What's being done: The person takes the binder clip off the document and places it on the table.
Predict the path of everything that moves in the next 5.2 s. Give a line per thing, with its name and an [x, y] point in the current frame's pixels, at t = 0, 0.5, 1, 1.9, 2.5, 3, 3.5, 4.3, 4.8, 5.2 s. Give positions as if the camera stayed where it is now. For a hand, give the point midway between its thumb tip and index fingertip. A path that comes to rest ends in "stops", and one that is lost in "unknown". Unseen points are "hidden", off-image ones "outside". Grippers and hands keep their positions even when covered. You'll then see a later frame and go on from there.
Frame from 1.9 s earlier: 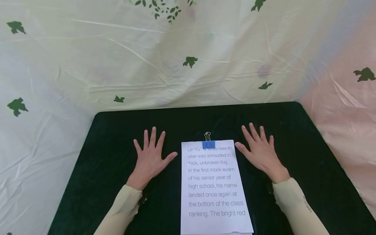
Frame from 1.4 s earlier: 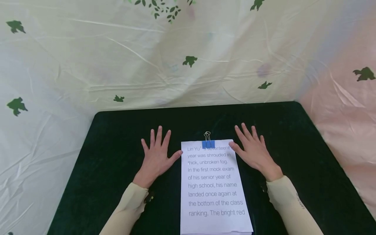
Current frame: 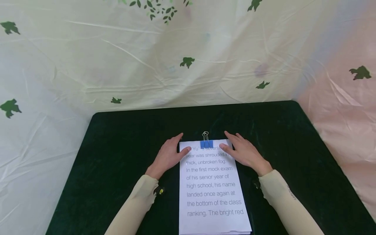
left hand: [187, 141] [188, 142] [189, 143] [188, 145] [186, 145] [186, 146] [186, 146] [188, 148] stops
right hand: [224, 139] [224, 139] [225, 142] [226, 144] [228, 143] [229, 143] [230, 143] [218, 135] [211, 135] [210, 137]

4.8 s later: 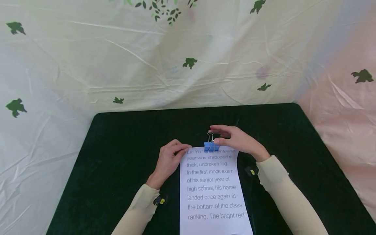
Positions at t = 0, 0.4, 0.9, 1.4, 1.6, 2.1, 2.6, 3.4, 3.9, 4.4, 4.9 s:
blue binder clip: [211, 146] [211, 146] [211, 145] [211, 145] [211, 144] [211, 140] [214, 137] [223, 136] [231, 143] [240, 147] [247, 154]
right hand: [212, 134] [210, 137] [210, 137] [210, 138] [210, 137] [213, 133] [217, 131] [226, 133] [233, 138] [243, 139] [250, 143]

